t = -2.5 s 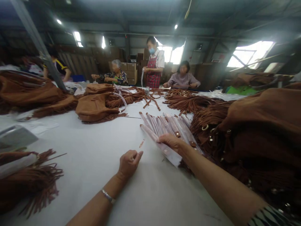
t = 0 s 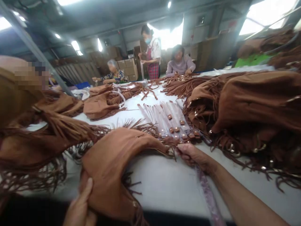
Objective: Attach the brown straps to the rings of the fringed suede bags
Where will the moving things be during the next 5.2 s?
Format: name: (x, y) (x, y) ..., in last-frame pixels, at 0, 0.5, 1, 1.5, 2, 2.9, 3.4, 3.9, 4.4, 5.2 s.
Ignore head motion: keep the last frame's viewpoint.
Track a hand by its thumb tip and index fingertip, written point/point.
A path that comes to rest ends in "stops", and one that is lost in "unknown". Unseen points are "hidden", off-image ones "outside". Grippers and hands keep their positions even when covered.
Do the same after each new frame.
brown strap in clear plastic sleeve: (206, 188) (209, 201) (201, 185) (202, 197) (193, 189) (162, 201) (163, 209) (156, 204) (161, 199) (186, 217)
brown fringed suede bag: (108, 169) (121, 176) (116, 166) (109, 176) (110, 174) (97, 165) (94, 164) (96, 168) (99, 166) (103, 165)
left hand: (95, 175)/(98, 167) (166, 166)/(172, 156) (152, 140)/(152, 141) (159, 150)/(155, 145) (158, 150)/(152, 147) (150, 147)/(144, 151) (155, 166)/(153, 148) (157, 161)/(153, 155) (159, 169)/(156, 158) (160, 174)/(159, 160)
right hand: (177, 145)/(178, 152) (181, 141)/(182, 149) (178, 140)/(178, 149) (175, 142)/(176, 150) (176, 138)/(176, 142) (160, 149)/(162, 149) (157, 157)/(164, 161) (156, 155)/(162, 160) (156, 154)/(161, 161) (168, 157)/(173, 168)

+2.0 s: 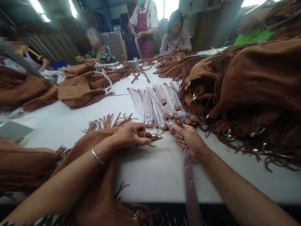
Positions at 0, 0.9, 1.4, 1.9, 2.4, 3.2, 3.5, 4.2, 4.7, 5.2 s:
brown strap in clear plastic sleeve: (190, 182) (160, 205) (162, 218) (153, 211) (158, 202) (187, 218) (185, 215) (180, 211) (180, 209) (181, 208)
brown fringed suede bag: (92, 173) (68, 168) (60, 170) (69, 170) (73, 167) (80, 165) (78, 165) (79, 165) (81, 165) (83, 164)
left hand: (150, 140)/(143, 136) (140, 139)/(133, 143) (146, 161)/(144, 141) (149, 154)/(144, 147) (151, 163)/(148, 149) (152, 167)/(152, 151) (151, 168)/(149, 156) (150, 169)/(148, 160) (150, 172)/(144, 163) (149, 173)/(151, 163)
right hand: (171, 125)/(171, 129) (153, 141)/(155, 140) (149, 152)/(157, 155) (148, 148)/(155, 153) (148, 146)/(154, 153) (163, 148)/(168, 159) (159, 149)/(164, 159) (157, 150)/(164, 158) (159, 152)/(165, 161) (159, 160)/(164, 169)

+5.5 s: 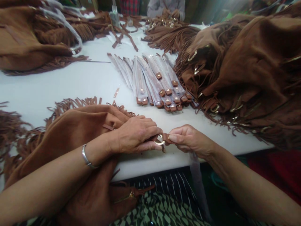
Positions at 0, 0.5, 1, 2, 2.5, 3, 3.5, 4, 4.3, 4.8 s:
brown strap in clear plastic sleeve: (197, 179) (201, 180) (194, 182) (211, 179) (196, 170) (194, 167) (192, 164) (189, 169) (195, 168) (180, 179)
brown fringed suede bag: (71, 154) (70, 153) (75, 152) (77, 153) (76, 150) (77, 153) (73, 156) (75, 156) (76, 153) (77, 156)
left hand: (161, 149)/(159, 137) (162, 150)/(159, 138) (161, 149)/(160, 137) (166, 157)/(158, 147) (167, 155)/(157, 144) (158, 142)/(152, 143) (159, 145)/(156, 143) (158, 138)/(153, 139) (159, 137)/(153, 139) (157, 136)/(151, 136)
right hand: (169, 135)/(170, 145) (170, 139)/(170, 148) (169, 145)/(167, 153) (171, 148)/(170, 156) (170, 142)/(173, 152) (160, 143)/(167, 151) (164, 139)/(168, 146) (158, 138)/(165, 145) (158, 136)/(166, 142) (159, 136)/(163, 145)

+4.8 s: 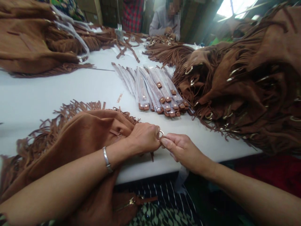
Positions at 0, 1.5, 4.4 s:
brown strap in clear plastic sleeve: (182, 178) hidden (140, 118)
brown fringed suede bag: (82, 157) (96, 133) (52, 171)
left hand: (158, 139)/(153, 139) (156, 132)/(150, 127) unknown

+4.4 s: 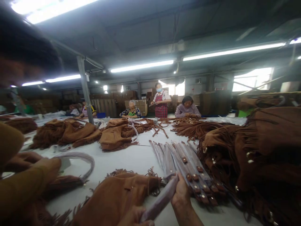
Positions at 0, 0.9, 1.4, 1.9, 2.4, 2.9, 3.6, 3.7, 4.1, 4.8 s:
brown strap in clear plastic sleeve: (164, 198) (177, 198) (176, 201) (181, 210) (188, 208) (181, 199) (170, 193) (169, 194) (176, 204) (167, 194)
brown fringed suede bag: (115, 201) (115, 201) (115, 201) (115, 201) outside (114, 217) (116, 209) (113, 210) (114, 215) (112, 206)
right hand: (176, 170)/(174, 174) (146, 204)/(152, 213) (156, 215)/outside (148, 225)/outside (166, 223)/outside (171, 202)/(174, 205) (172, 199)/(177, 208) (173, 199)/(177, 209) (177, 202)/(179, 212) (170, 207)/(173, 211)

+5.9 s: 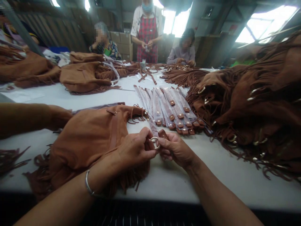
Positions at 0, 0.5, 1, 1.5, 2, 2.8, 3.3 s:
brown strap in clear plastic sleeve: (154, 129) (154, 129) (159, 131) (165, 136) (163, 138) (164, 141) (167, 138)
left hand: (154, 149)/(150, 141) (155, 149)/(149, 145) (156, 149)/(156, 141) (156, 150)/(156, 144) (158, 155)/(157, 149) (155, 157)/(157, 151) (158, 158)/(153, 155)
right hand: (158, 139)/(158, 143) (159, 139)/(159, 144) (166, 132)/(164, 141) (168, 161)/(171, 168) (165, 164)/(171, 170) (161, 161)/(168, 170) (162, 160)/(174, 168)

